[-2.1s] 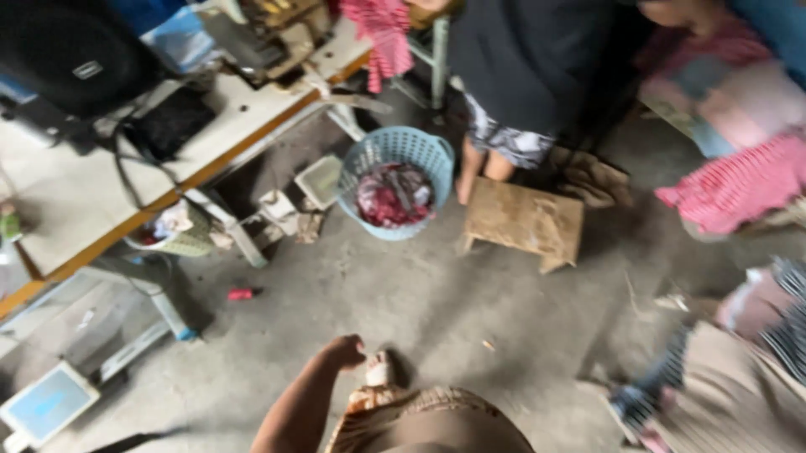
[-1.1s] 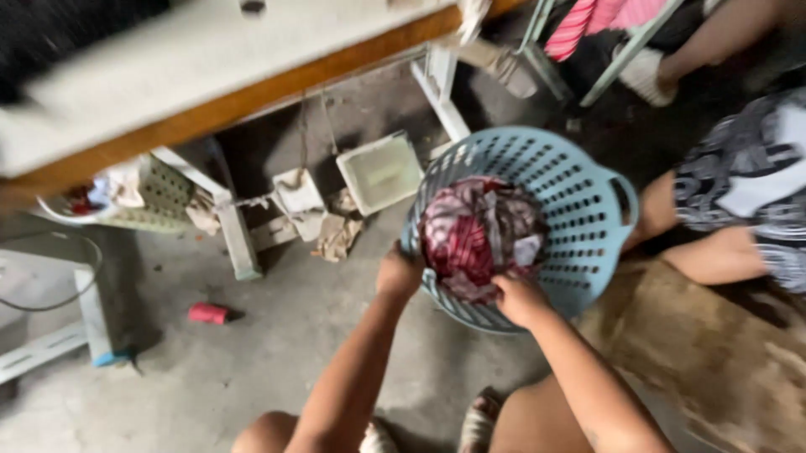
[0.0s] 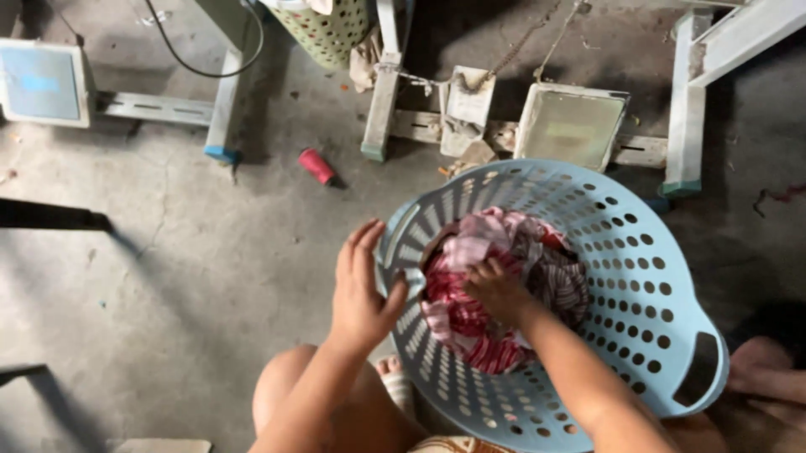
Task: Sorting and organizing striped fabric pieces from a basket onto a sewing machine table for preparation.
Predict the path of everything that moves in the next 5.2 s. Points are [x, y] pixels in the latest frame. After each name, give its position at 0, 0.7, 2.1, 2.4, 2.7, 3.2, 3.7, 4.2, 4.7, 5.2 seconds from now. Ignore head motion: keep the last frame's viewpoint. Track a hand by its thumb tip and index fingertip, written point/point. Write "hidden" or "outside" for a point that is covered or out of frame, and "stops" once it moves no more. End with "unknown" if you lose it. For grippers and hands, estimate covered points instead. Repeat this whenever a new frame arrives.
bunch of red and white striped fabric pieces: [456, 302] [468, 297] [608, 289] [629, 273] [622, 278] [500, 349] [367, 371] [378, 369] [413, 351] [394, 377]
clump of pale pink fabric scraps: [504, 249] [504, 249] [504, 249] [504, 249] [504, 261] [504, 286] [505, 312] [500, 336] [500, 336] [504, 293]
left hand: [400, 277]/[384, 222] [419, 287]/[416, 246] [542, 327]/[556, 292] [498, 266]/[516, 263] [502, 270]/[514, 249] [479, 287]/[531, 278] [333, 331]/[393, 315] [356, 337]/[394, 321] [416, 321]/[431, 330] [399, 385]/[414, 363]
right hand: [480, 295]/[464, 285] [487, 329]/[483, 308] [627, 266]/[624, 251] [663, 248]/[666, 224] [663, 221]/[657, 220] [469, 332]/[471, 291] [538, 297]/[530, 288] [573, 256]/[562, 253] [643, 286]/[625, 267] [493, 249]/[492, 247]

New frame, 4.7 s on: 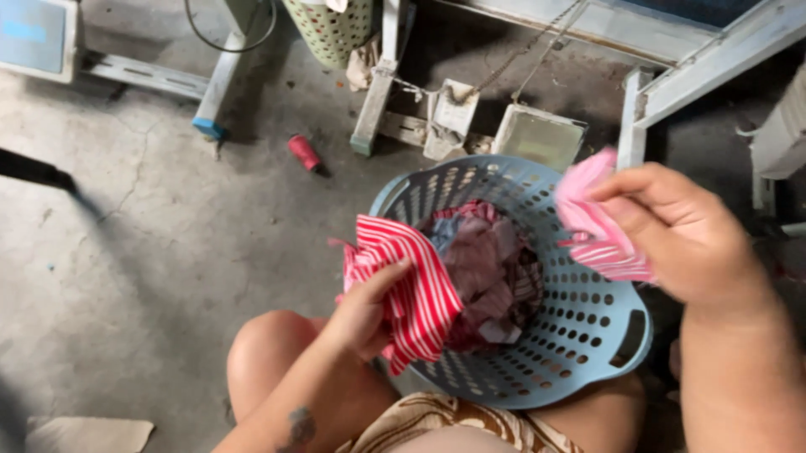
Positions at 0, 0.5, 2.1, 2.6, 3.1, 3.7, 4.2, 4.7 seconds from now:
bunch of red and white striped fabric pieces: [403, 287] [380, 318] [402, 290] [417, 274] [186, 326] [349, 277] [206, 337] [248, 304]
clump of pale pink fabric scraps: [481, 271] [474, 272] [476, 287] stops
left hand: [408, 260]/[419, 271] [386, 321]/[398, 309] [421, 282]/[418, 282] [419, 264]/[421, 207] [209, 381]/[195, 313] [379, 318]/[353, 249] [173, 384]/[193, 334] [241, 335]/[209, 263]
right hand: [595, 216]/[584, 202] [470, 229]/[468, 229] unknown

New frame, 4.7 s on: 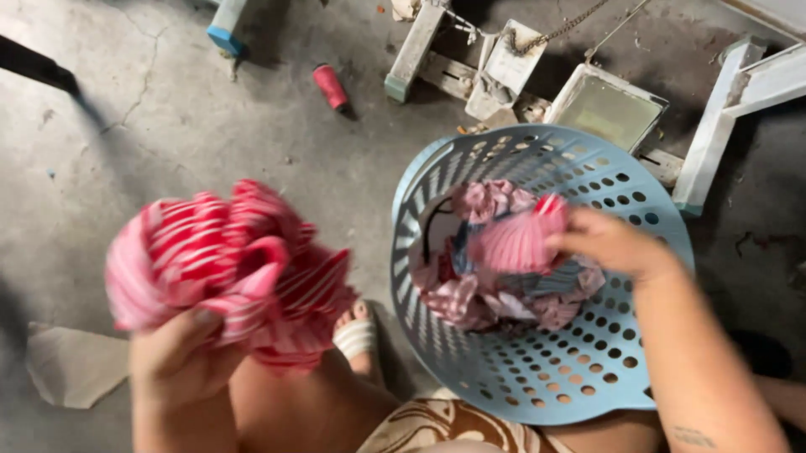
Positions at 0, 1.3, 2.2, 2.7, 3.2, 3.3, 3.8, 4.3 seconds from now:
bunch of red and white striped fabric pieces: [233, 277] [238, 249] [308, 216] [346, 223] [331, 197] [323, 200] [322, 190] [345, 189]
blue striped fabric scrap: [469, 249] [469, 249] [469, 249] [519, 249] [441, 248] stops
clump of pale pink fabric scraps: [491, 299] [491, 299] [491, 299] [491, 299] [511, 235] [509, 250] [531, 231] [542, 229]
left hand: [218, 319]/[190, 218] [211, 290]/[217, 296] [290, 271]/[294, 196] [337, 262]/[341, 199] [332, 229]/[340, 176] [321, 233]/[332, 178] [316, 228]/[326, 178] [342, 220]/[351, 170]
right hand: [544, 245]/[532, 240] [457, 259]/[449, 267] [570, 232]/[563, 216] [521, 243]/[535, 216] [460, 266]/[462, 251] [538, 238]/[554, 227] [466, 272]/[481, 247] [455, 262]/[478, 241]

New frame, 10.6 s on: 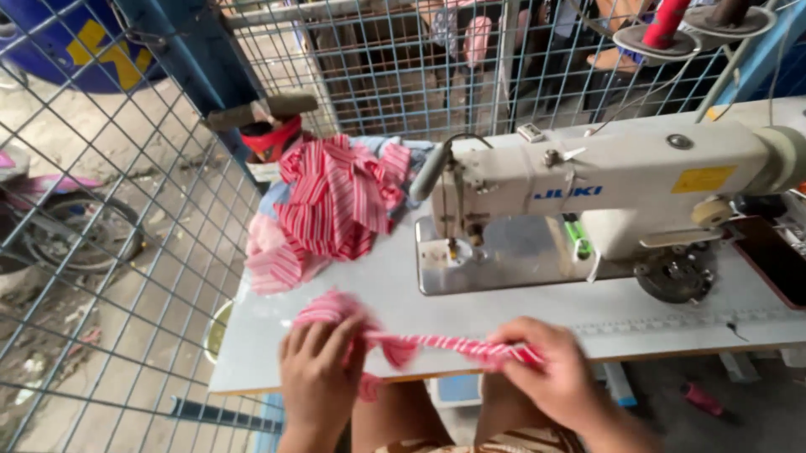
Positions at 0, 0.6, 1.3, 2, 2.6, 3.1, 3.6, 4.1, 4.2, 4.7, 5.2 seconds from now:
U-shaped red striped fabric piece: [403, 342] [491, 353] [484, 365] [478, 267] [487, 336] stops
U-shaped red striped fabric piece: hidden hidden hidden hidden hidden [306, 99] [407, 384] [426, 397] [420, 402] [427, 386] [510, 376]
left hand: [364, 341]/[358, 324] [341, 342]/[322, 351] [389, 355]/[390, 355] [386, 283]/[400, 271] [387, 244]/[401, 230] [277, 65]/[264, 66] [442, 305]/[455, 289] [425, 342]/[414, 309] [408, 329]/[397, 301] [384, 426]/[407, 382] [350, 380]/[348, 398]
right hand: [497, 353]/[489, 345] [613, 297]/[601, 284] [581, 383]/[573, 371] [587, 279]/[574, 265] [549, 329]/[547, 291] [546, 323]/[549, 287] [438, 329]/[427, 266] [478, 313]/[479, 298] [460, 396]/[471, 391] [503, 372]/[487, 367] [588, 372]/[576, 375]

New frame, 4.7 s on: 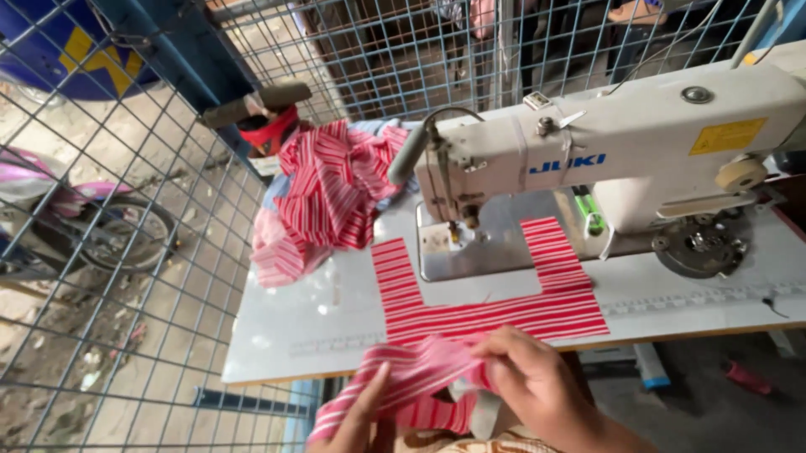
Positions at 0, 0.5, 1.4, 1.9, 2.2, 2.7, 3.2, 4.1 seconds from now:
U-shaped red striped fabric piece: [494, 320] [494, 320] [494, 320] [494, 320] [494, 320] [494, 320] [523, 228] [527, 226]
U-shaped red striped fabric piece: [409, 377] [494, 366] [468, 291] [490, 326] [487, 324] [473, 317] [488, 307] [506, 303]
left hand: [371, 418]/[390, 374] [325, 375]/[331, 391] [375, 309]/[382, 302] [386, 326]/[389, 320] [390, 333]/[395, 327] [391, 261]/[384, 245] [357, 295]/[356, 279] [353, 295]/[354, 285]
right hand: [488, 361]/[471, 357] [583, 359]/[572, 363] [569, 314]/[555, 301] [616, 368]/[600, 352] [607, 353]/[592, 340] [501, 316]/[498, 300] [409, 316]/[419, 316] [422, 325]/[435, 321]

